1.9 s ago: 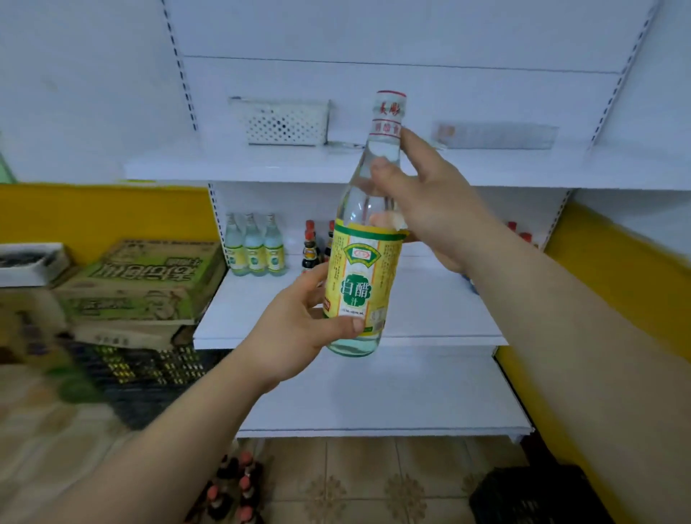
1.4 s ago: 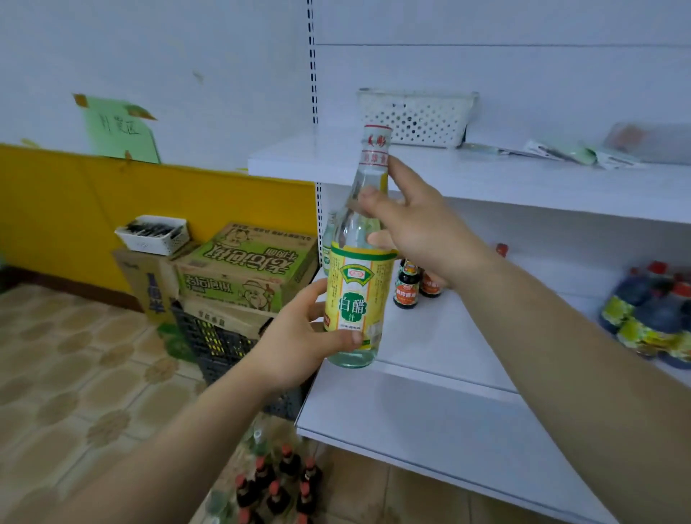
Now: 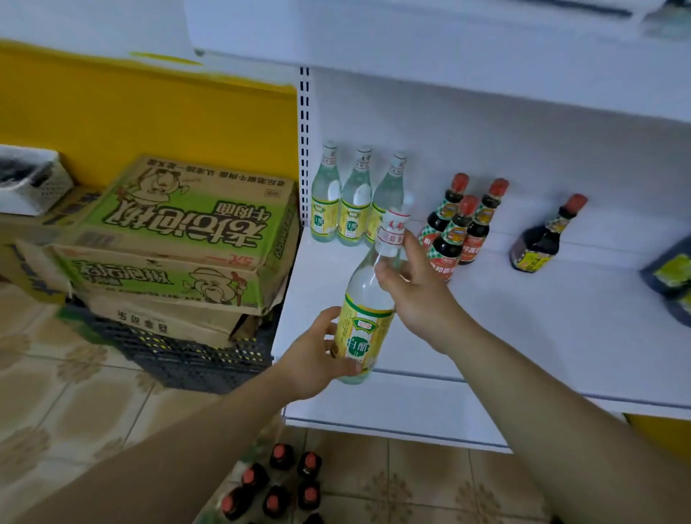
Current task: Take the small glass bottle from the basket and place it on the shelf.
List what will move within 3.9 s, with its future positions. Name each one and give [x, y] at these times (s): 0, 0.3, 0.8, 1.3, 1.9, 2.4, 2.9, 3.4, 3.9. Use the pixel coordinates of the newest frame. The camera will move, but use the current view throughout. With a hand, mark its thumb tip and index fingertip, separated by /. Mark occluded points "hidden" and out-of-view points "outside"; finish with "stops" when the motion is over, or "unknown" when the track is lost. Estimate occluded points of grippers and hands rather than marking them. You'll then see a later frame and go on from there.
clear white vinegar bottle with yellow label: [369, 306] [368, 287] [332, 242] [324, 221] [324, 211] [325, 218] stops
left hand: [360, 367]/[354, 314] [364, 334]/[356, 293] [332, 287]/[321, 252] [325, 265]/[317, 233] [327, 256]/[314, 223] [325, 294]/[314, 251] outside/[564, 409] unknown
right hand: [374, 258]/[382, 224] [368, 257]/[376, 226] [329, 228]/[331, 212] [326, 203]/[333, 184] [323, 194]/[329, 178] [352, 238]/[366, 219] outside unknown

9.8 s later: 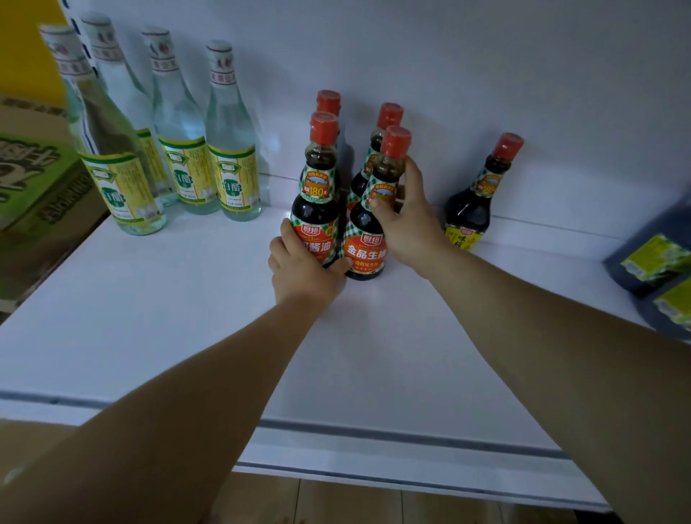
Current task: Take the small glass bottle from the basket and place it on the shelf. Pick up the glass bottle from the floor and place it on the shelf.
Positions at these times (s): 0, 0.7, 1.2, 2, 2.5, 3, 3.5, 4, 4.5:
left hand: [347, 259]/[285, 217] outside/[0, 407] unknown
right hand: [372, 197]/[393, 152] [111, 475]/[253, 304] unknown

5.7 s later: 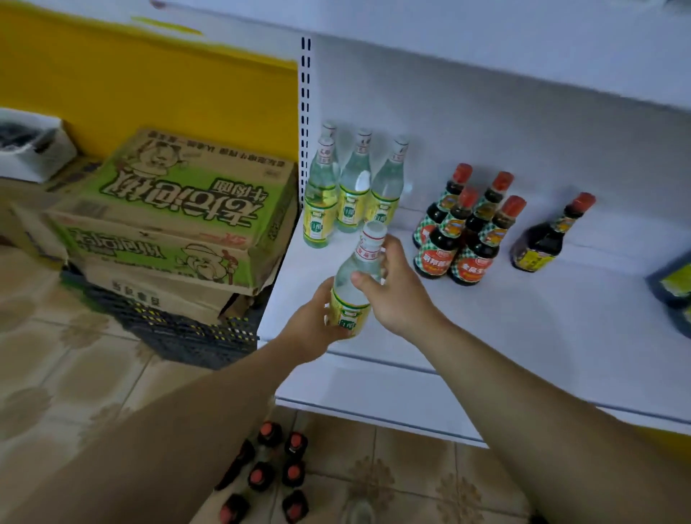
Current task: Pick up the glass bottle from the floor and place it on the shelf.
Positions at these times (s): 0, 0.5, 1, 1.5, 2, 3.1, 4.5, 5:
clear white vinegar bottle with yellow label: [355, 283] [351, 236] [353, 210] stops
clear white vinegar bottle with yellow label: [189, 490] [189, 490] [189, 490] [189, 490] [189, 490] [189, 490] outside hidden
left hand: [354, 330]/[343, 280] [349, 279]/[329, 247] [347, 245]/[307, 215] [335, 245]/[314, 221] [258, 330]/[252, 277] outside/[94, 512] outside unknown
right hand: [352, 270]/[364, 235] [346, 224]/[355, 201] [350, 193]/[360, 178] [348, 196]/[368, 179] [308, 270]/[341, 243] outside/[161, 489] outside unknown

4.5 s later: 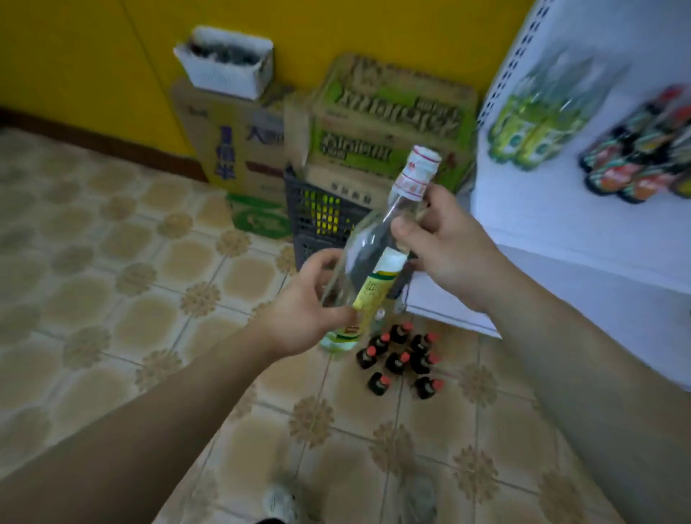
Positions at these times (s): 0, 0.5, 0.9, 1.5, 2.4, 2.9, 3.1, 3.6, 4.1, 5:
clear white vinegar bottle with yellow label: [369, 263] outside outside outside [587, 164] [584, 140] [583, 133] [594, 121] [590, 128] [590, 128]

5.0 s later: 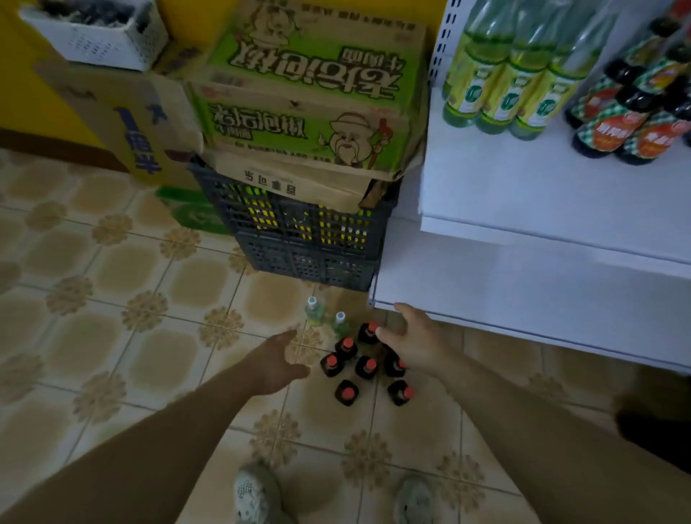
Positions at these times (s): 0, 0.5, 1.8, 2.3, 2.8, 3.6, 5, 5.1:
clear white vinegar bottle with yellow label: [340, 324] [340, 324] [229, 233] hidden hidden outside [483, 85] [483, 83]
left hand: [311, 366]/[295, 325] [322, 342]/[314, 320] [228, 337]/[225, 254] unknown
right hand: [376, 326]/[393, 299] [332, 321]/[343, 307] [161, 141]/[207, 105] unknown

